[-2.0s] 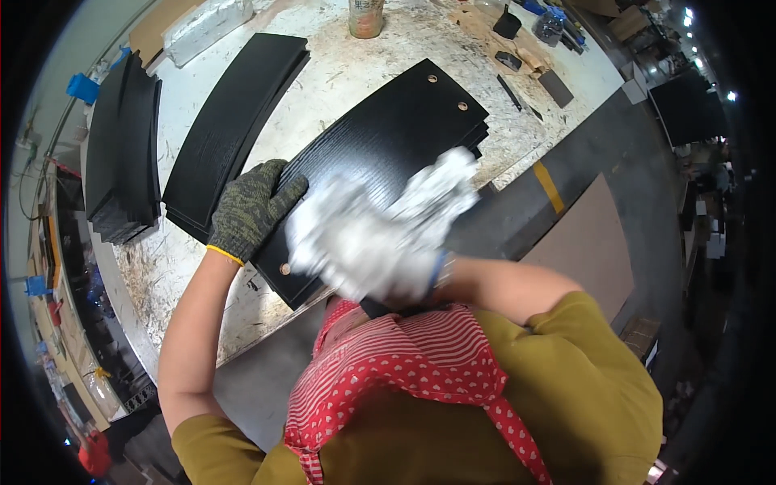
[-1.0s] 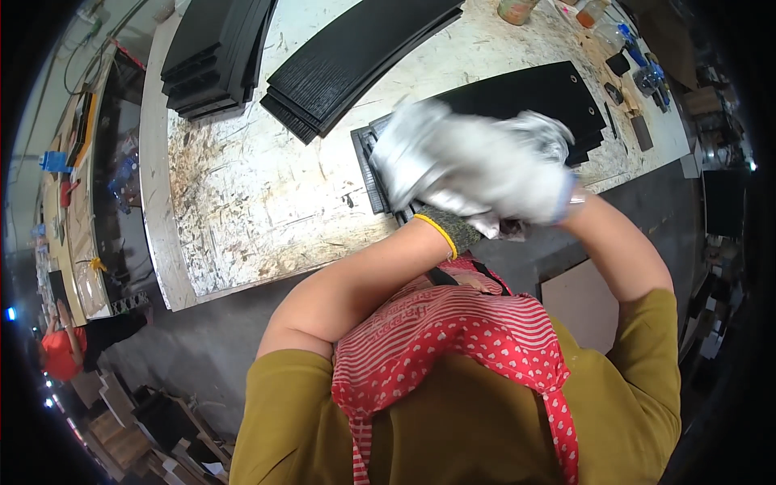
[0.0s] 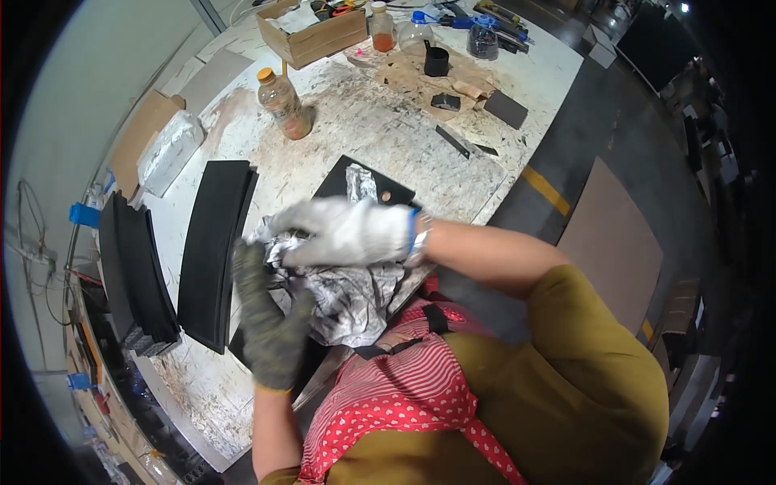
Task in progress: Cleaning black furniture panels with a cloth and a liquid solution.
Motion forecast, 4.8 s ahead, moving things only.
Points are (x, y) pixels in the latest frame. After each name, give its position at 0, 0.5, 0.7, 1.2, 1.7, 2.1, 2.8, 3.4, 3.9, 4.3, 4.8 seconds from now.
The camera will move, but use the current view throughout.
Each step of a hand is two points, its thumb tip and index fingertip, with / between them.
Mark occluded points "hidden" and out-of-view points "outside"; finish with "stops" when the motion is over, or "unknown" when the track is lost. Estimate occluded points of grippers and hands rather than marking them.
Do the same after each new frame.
white cleaning cloth: (337, 276) (307, 276) (327, 279) (330, 277) (333, 280) (328, 277) (352, 275) (499, 225) (493, 209) (521, 165) (338, 172)
black wood-grain panel: (212, 249) (212, 249) (212, 249) (212, 249) (212, 249) (212, 249) (212, 249) (224, 238) (183, 241) (299, 271) (328, 271)
small black sanding block: (446, 102) (441, 103) (411, 100) (375, 159) (378, 151) (443, 103) stops
left hand: (297, 286)/(261, 251) (280, 291)/(281, 267) (310, 264)/(287, 254) (294, 254)/(278, 245) (292, 254)/(280, 245) (271, 255)/(261, 243) (308, 268)/(284, 242) (203, 244)/(192, 250) (164, 243)/(155, 248) (251, 286)/(247, 291) (274, 280)/(267, 260)
right hand: (294, 255)/(282, 217) (445, 109)/(443, 92) (418, 112)/(406, 98) (388, 166)/(367, 157) (388, 153)/(368, 149) (445, 112)/(439, 89) (376, 271)/(338, 272) (501, 208)/(507, 166) (517, 177)/(507, 142) (563, 118)/(532, 97) (344, 184)/(321, 175)

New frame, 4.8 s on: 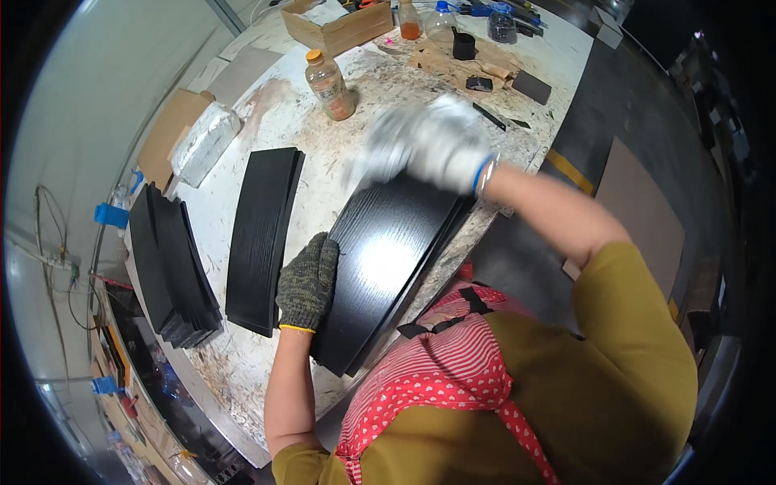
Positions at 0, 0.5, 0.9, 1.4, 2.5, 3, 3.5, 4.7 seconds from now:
white cleaning cloth: (394, 143) (398, 139) (358, 319) (336, 360) (293, 346) (391, 245) (357, 266) (432, 143)
black wood-grain panel: (388, 249) (388, 249) (388, 249) (388, 249) (388, 249) (388, 249) (388, 249) (385, 228)
left hand: (330, 254)/(321, 237) (321, 257)/(320, 245) (317, 259)/(325, 235) (338, 238)/(341, 215) (433, 309)/(410, 283) (336, 256)/(319, 249) (329, 273)/(313, 263) (330, 260)/(308, 257)
right hand: (400, 154)/(378, 146) (412, 139)/(389, 121) (362, 299)/(346, 273) (347, 365)/(315, 360) (300, 324)/(281, 322) (399, 258)/(382, 236) (356, 294)/(342, 246) (426, 139)/(430, 136)

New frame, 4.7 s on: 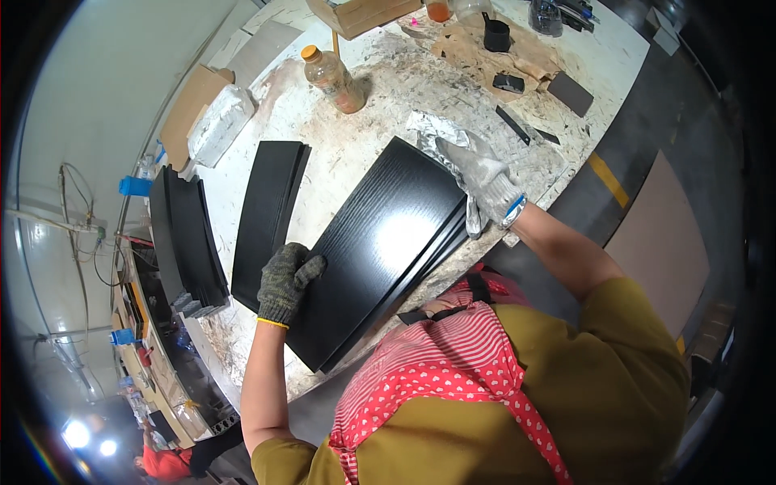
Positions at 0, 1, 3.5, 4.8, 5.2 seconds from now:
white cleaning cloth: (446, 148) (460, 147) (347, 300) (362, 316) (404, 245)
black wood-grain panel: (376, 242) (371, 249) (371, 249) (371, 249) (370, 277)
left hand: (322, 262)/(305, 254) (261, 272)/(256, 274) (340, 231)/(336, 208) (334, 243)/(337, 220) (373, 183)/(348, 151)
right hand: (437, 146)/(448, 138) (446, 162)/(443, 148) (336, 331)/(324, 307) (376, 335)/(364, 324) (415, 268)/(400, 253)

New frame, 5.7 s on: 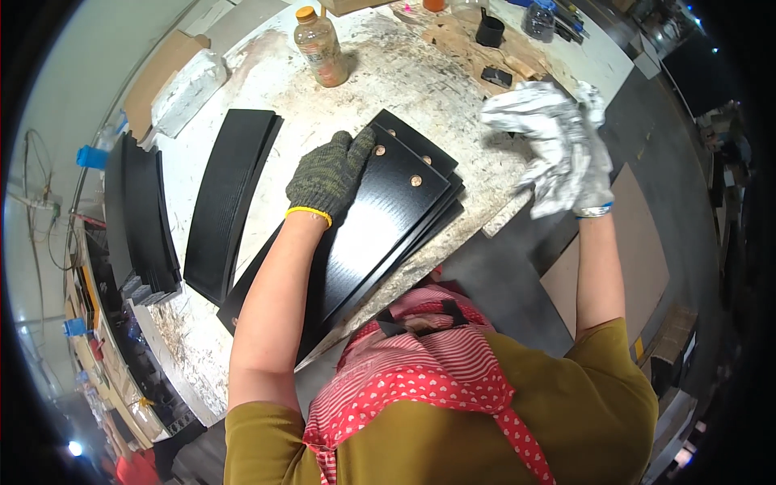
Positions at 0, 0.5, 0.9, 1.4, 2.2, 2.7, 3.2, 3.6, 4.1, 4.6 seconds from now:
white cleaning cloth: (546, 139) (448, 110) (446, 100) (460, 83) (440, 40) (454, 79) (451, 95) (439, 99) (433, 94) (430, 101)
plastic bottle with orange cap: (320, 47) (320, 47) (320, 47) (320, 47) (320, 47) (320, 47) (320, 47) (368, 55) (377, 65) (373, 80)
left hand: (356, 159)/(360, 133) (347, 119)/(330, 112) (411, 64)/(396, 63) (416, 70)/(407, 42) (448, 51)/(436, 40) (435, 21)/outside (328, 75)/(274, 74) (365, 80)/(342, 36) (341, 77)/(360, 43) (351, 97)/(357, 59)
right hand: (576, 109)/(551, 104) (450, 66)/(432, 72) (473, 102)/(468, 72) (482, 65)/(475, 39) outside (447, 129)/(455, 70) (444, 110)/(459, 68) (465, 89)/(440, 83) (438, 108)/(435, 78) (451, 78)/(424, 75)

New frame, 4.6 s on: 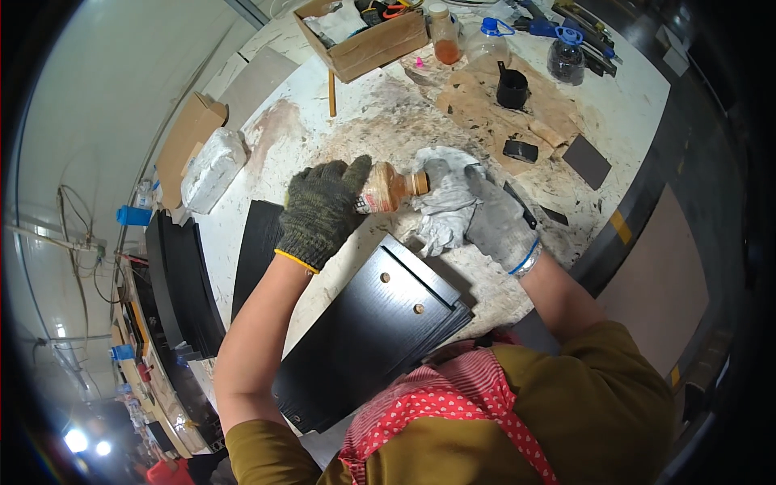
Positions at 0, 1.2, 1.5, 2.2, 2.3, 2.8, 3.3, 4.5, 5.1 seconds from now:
white cleaning cloth: (446, 198) (368, 237) (384, 241) (408, 215) (420, 187) (324, 351) (379, 289) (420, 304) (260, 337)
plastic bottle with orange cap: (382, 188) (333, 129) stops
left hand: (362, 205)/(364, 161) (348, 313)/(325, 300) (349, 309)/(327, 299) (336, 310)/(325, 299) (333, 311)/(321, 294) (284, 357)/(289, 342) (286, 349)/(289, 328) (295, 350)/(293, 329) (399, 373)/(392, 345)
right hand: (468, 169)/(439, 165) (390, 255)/(377, 246) (409, 257)/(397, 248) (402, 234)/(397, 225) (421, 191)/(416, 178) (330, 373)/(318, 368) (372, 299)/(370, 292) (419, 312)/(425, 305) (281, 353)/(271, 346)

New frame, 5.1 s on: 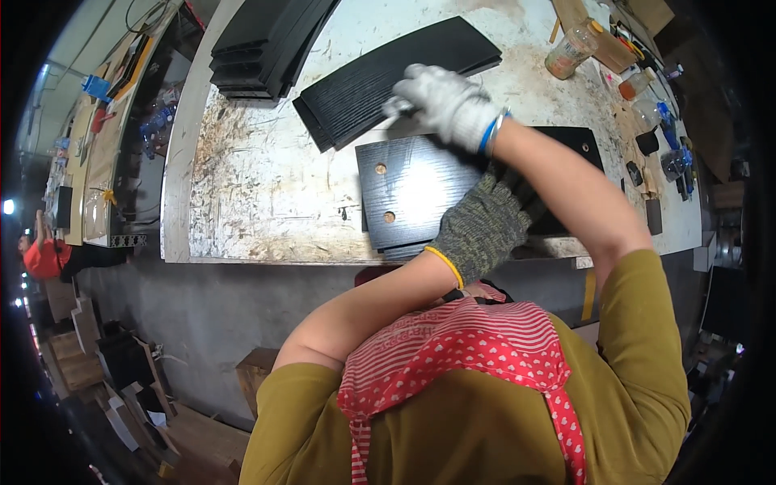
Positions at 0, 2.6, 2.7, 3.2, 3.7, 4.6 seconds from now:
white cleaning cloth: (406, 99) (583, 144) (586, 157) (561, 189) (501, 188) (428, 213)
left hand: (522, 236)/(534, 205) (452, 136)/(448, 122) (462, 133)/(456, 121) (463, 134)/(447, 122) (470, 126)/(450, 116) (425, 138)/(442, 132)
right hand: (411, 133)/(404, 119) (545, 150)/(535, 147) (570, 165)/(560, 157) (554, 201)/(549, 190) (467, 216)/(463, 203) (420, 247)/(405, 232)

